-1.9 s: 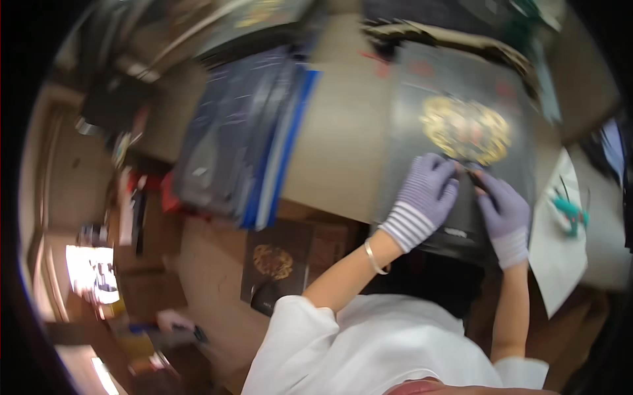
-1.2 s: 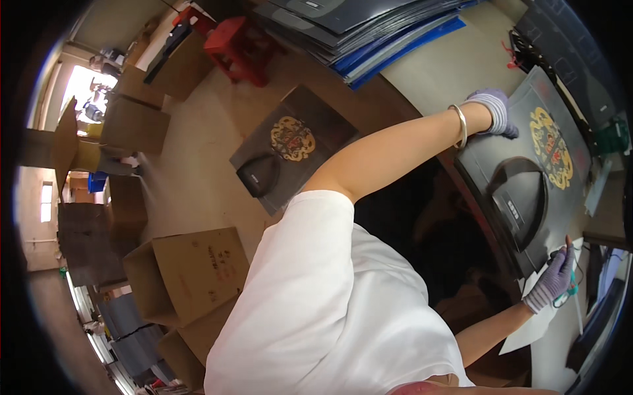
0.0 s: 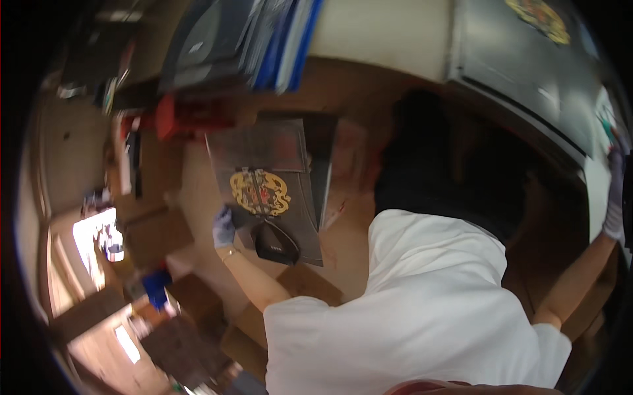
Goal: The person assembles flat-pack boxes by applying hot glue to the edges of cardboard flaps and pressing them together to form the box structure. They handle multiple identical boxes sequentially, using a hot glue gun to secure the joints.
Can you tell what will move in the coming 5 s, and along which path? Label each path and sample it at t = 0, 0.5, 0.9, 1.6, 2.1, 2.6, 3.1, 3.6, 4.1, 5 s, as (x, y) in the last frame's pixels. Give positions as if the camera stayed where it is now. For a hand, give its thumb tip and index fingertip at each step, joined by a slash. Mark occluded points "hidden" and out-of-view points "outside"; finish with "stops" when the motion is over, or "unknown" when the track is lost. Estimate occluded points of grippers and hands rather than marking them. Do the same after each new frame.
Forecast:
dark box panel with gold dragon emblem: (263, 191) (329, 141) stops
curved dark cardboard collar strip: hidden hidden hidden (553, 108) (556, 75) (553, 74) (550, 76) (546, 75) (547, 75) (536, 99)
teal hot glue gun: (607, 128) (607, 128) (607, 128) (607, 128) hidden (550, 123) (561, 128) (570, 129) (579, 132) (610, 150)
left hand: (231, 210)/(231, 199) (231, 176)/(230, 170) (174, 172)/(166, 154) (477, 86)/(490, 78) (499, 72)/(501, 67) (500, 75)/(501, 67) (499, 75)/(499, 66) (490, 70)/(494, 60) (491, 70)/(494, 61) (475, 55)/(475, 44)

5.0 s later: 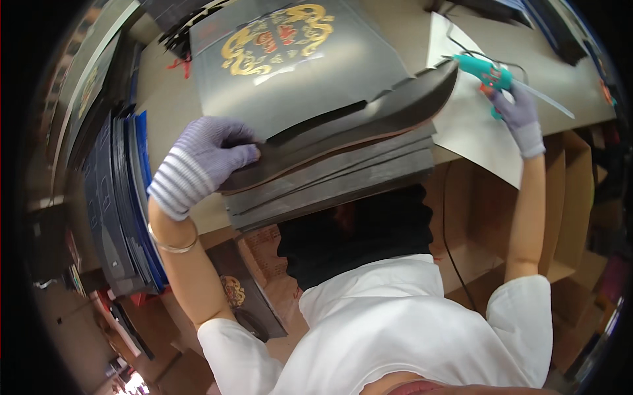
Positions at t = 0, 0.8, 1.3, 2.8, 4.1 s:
curved dark cardboard collar strip: (341, 133) (344, 208) (339, 176) (315, 182) (337, 159)
left hand: (251, 161)/(249, 146) (294, 239)/(295, 226) (290, 202)/(294, 190) (299, 201)/(295, 182) (274, 145)/(280, 126)
right hand: (489, 91)/(492, 78) (411, 183)/(410, 179) (394, 150)/(387, 152) (359, 169)/(327, 161) (369, 107)/(342, 72)

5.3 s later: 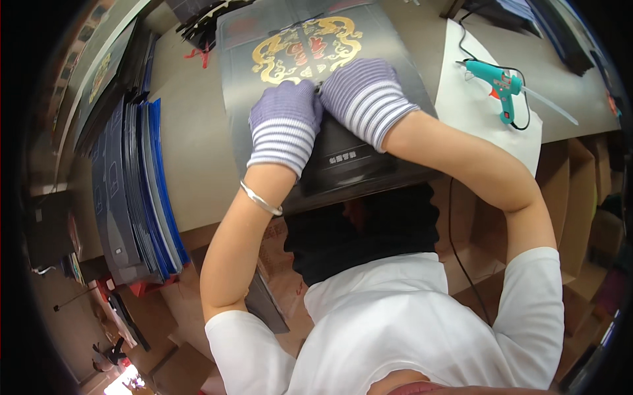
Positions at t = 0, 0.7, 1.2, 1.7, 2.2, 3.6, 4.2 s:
curved dark cardboard collar strip: (346, 178) (350, 188) (346, 189) (326, 194) (327, 190) (335, 187) (335, 186)
teal hot glue gun: (497, 79) (495, 79) (494, 23) (323, 154) (330, 151) (342, 125) (359, 93)
left hand: (310, 101)/(301, 100) (265, 139)/(250, 116) (258, 147)/(231, 120) (255, 152)/(232, 128) (251, 154)/(232, 129) (250, 158)/(239, 131) (251, 159)/(239, 130)
right hand: (325, 95)/(337, 95) (503, 114)/(513, 116) (496, 54)/(483, 36) (337, 179)/(334, 146) (343, 174)/(345, 143) (350, 151)/(362, 124) (358, 124)/(380, 100)

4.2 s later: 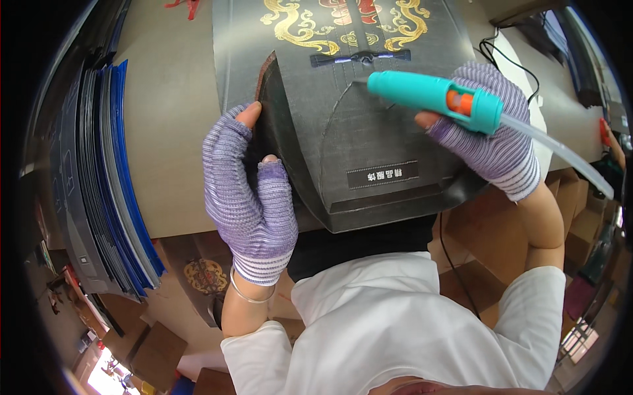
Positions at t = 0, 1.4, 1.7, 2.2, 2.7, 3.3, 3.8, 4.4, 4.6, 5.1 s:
teal hot glue gun: (437, 99) (454, 81) (428, 130) (453, 77) (449, 69) (452, 78) (455, 79) (472, 102) (437, 64) (488, 118)
left hand: (263, 154)/(249, 110) (269, 159)/(255, 108) (269, 157)/(256, 109) (296, 160)/(267, 106) (317, 144)/(331, 96) (323, 138)/(331, 101) (323, 137)/(330, 101) (323, 136)/(329, 103) stops
right hand: (416, 131)/(447, 109) (432, 109)/(455, 91) (414, 150)/(435, 124) (436, 104)/(446, 81) (429, 95)/(445, 74) (437, 106)/(441, 78) (439, 106)/(442, 75) (458, 119)/(466, 89) (426, 93)/(443, 70) (474, 140)/(488, 112)

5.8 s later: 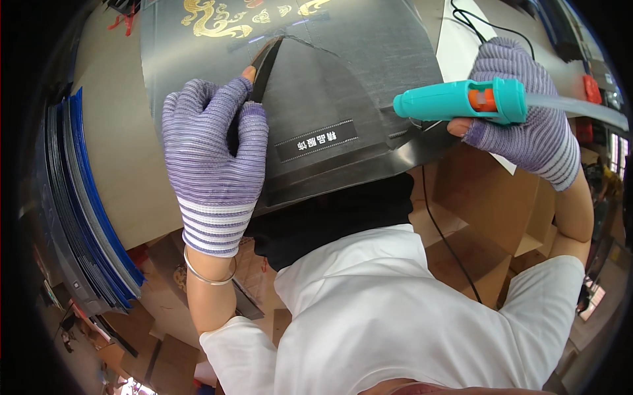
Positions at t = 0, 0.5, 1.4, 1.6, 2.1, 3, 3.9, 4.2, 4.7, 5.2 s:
curved dark cardboard collar strip: (331, 178) (332, 178) (328, 179) (327, 179) (326, 182) (331, 178) (320, 156) (316, 160) (326, 157) (324, 156)
teal hot glue gun: (463, 101) (442, 77) (454, 106) (455, 87) (446, 103) outside (499, 45) stops
left hand: (248, 111)/(244, 86) (250, 111)/(243, 87) (247, 111)/(241, 89) (248, 111)/(242, 88) (246, 115)/(243, 88) (252, 114)/(251, 81) (234, 91)/(233, 67) (233, 99)/(231, 76) (239, 98)/(241, 65) (246, 104)/(247, 68)
right hand: (449, 128)/(472, 95) (437, 113)/(456, 76) (457, 144)/(461, 94) (467, 133)/(471, 91) (463, 139)/(470, 95) (364, 31)/(363, 11) (482, 54)/(480, 44) (530, 107)/(535, 106) (439, 95)/(425, 86) (358, 79)/(351, 38)

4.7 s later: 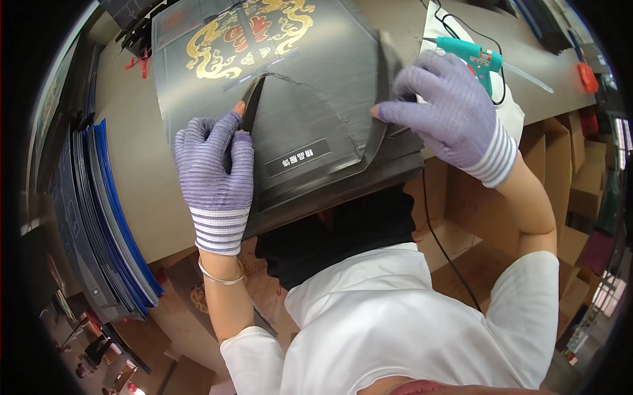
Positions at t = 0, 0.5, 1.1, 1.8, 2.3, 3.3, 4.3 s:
dark box panel with gold dragon emblem: (269, 81) (269, 81) (269, 81) (269, 81) (269, 81) (264, 107) (227, 286)
curved dark cardboard collar strip: (312, 184) (310, 184) (311, 182) (316, 183) (327, 207) (378, 204) (250, 334)
left hand: (239, 138)/(239, 110) (246, 143)/(243, 113) (246, 134)/(243, 108) (255, 134)/(249, 116) (265, 157)/(260, 129) (189, 232)/(152, 210) (199, 303)/(187, 295)
right hand: (409, 117)/(393, 111) (334, 114)/(324, 78) (304, 86)/(295, 66) (304, 93)/(296, 77) (317, 126)/(297, 105) (454, 50)/(462, 26) outside

